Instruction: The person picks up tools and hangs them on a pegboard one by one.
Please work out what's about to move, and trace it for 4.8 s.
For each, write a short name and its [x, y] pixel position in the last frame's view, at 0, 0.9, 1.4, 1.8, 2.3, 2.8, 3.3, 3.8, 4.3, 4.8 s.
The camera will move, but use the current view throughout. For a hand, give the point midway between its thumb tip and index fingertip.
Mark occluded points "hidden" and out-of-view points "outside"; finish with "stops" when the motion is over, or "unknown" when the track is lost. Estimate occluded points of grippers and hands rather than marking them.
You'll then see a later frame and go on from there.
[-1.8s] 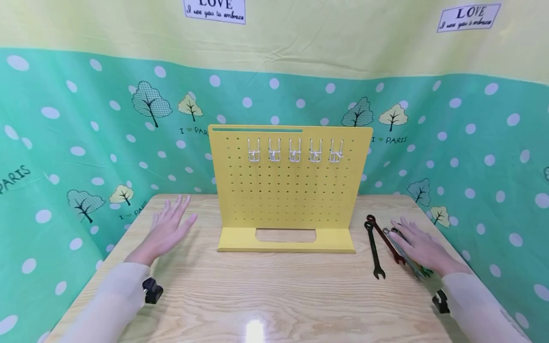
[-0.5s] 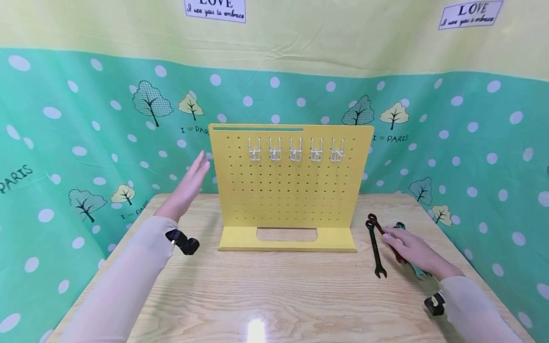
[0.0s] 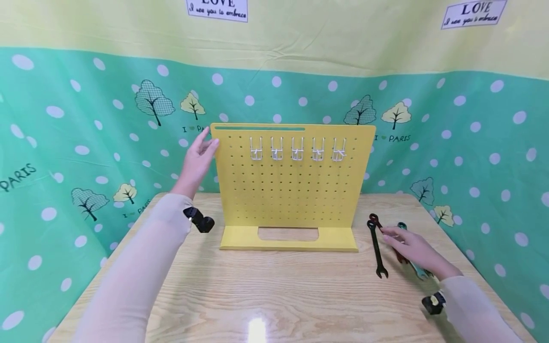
black wrench: [377, 250] [377, 250] [376, 249] [377, 249] [377, 249] [380, 251] [381, 245] [374, 236] [348, 225] [311, 214]
right hand: [382, 234] [376, 243] [375, 246] [375, 250] [376, 251] [376, 251] [376, 243] [369, 235] [341, 223] [303, 213]

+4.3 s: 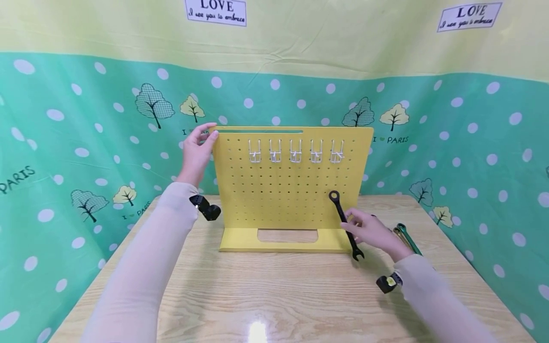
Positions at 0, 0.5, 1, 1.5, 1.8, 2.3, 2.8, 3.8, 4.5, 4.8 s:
black wrench: [347, 226] [310, 215] [281, 203] [263, 191] [261, 190] [260, 189] [258, 185] stops
right hand: [339, 224] [302, 214] [272, 202] [255, 190] [252, 188] [251, 189] [251, 186] [262, 190] [298, 205] [320, 213]

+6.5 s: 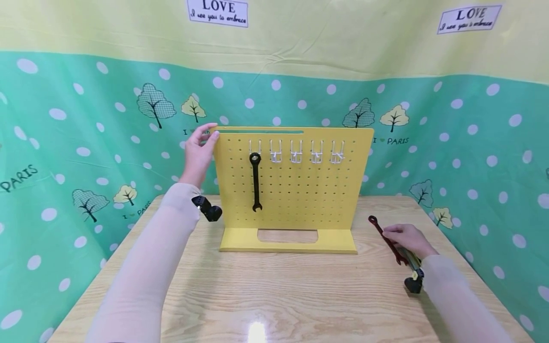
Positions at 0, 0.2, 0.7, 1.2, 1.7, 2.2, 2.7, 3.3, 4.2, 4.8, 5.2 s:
red wrench: [388, 240] [388, 240] [387, 241] [387, 241] [389, 240] [390, 241] [392, 239] [388, 230] [363, 216] [322, 206] [299, 198]
right hand: [384, 234] [383, 235] [380, 237] [380, 238] [380, 236] [383, 235] [386, 231] [380, 222] [354, 207] [313, 200] [291, 190]

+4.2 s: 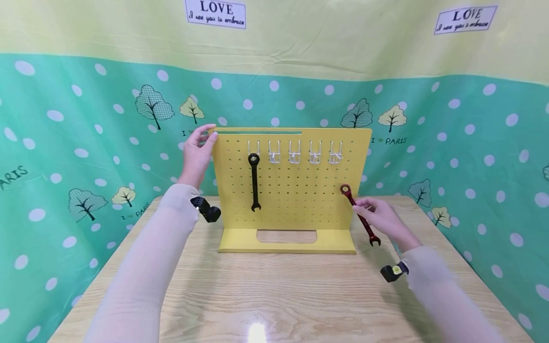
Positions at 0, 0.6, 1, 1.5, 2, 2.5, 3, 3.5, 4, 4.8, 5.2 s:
red wrench: [361, 215] [321, 206] [298, 198] [285, 189] [283, 189] [277, 186] [275, 184] stops
right hand: [353, 207] [312, 200] [290, 191] [277, 181] [274, 181] [272, 180] [271, 178] [271, 178] [275, 183] [293, 194] [311, 199]

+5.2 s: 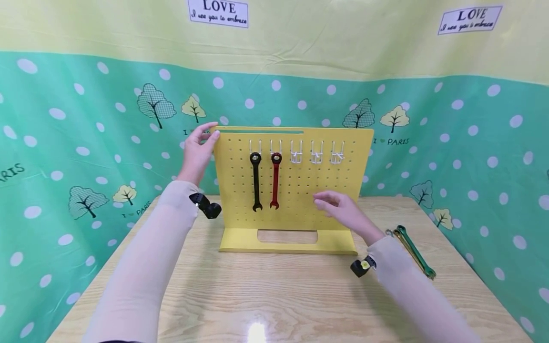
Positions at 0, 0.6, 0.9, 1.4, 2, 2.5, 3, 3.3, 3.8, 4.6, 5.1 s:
silver wrench: [403, 255] [403, 255] [403, 255] [403, 255] [403, 255] [403, 255] [401, 254] [403, 254] [404, 254] [401, 251] [393, 244]
right hand: [313, 200] [348, 210] [367, 213] [392, 227] [399, 244] [396, 251] [398, 254] [396, 253] [396, 249] [396, 244] [387, 237]

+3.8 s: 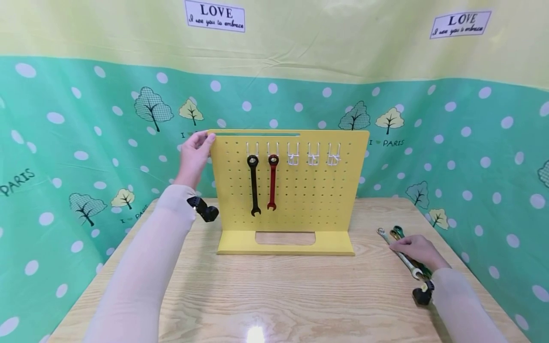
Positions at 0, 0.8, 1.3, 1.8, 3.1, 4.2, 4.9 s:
silver wrench: [400, 253] [397, 251] [389, 243] [376, 231] [317, 199] [302, 189] [294, 185]
right hand: [393, 248] [392, 244] [384, 237] [370, 225] [311, 194] [296, 184] [289, 182]

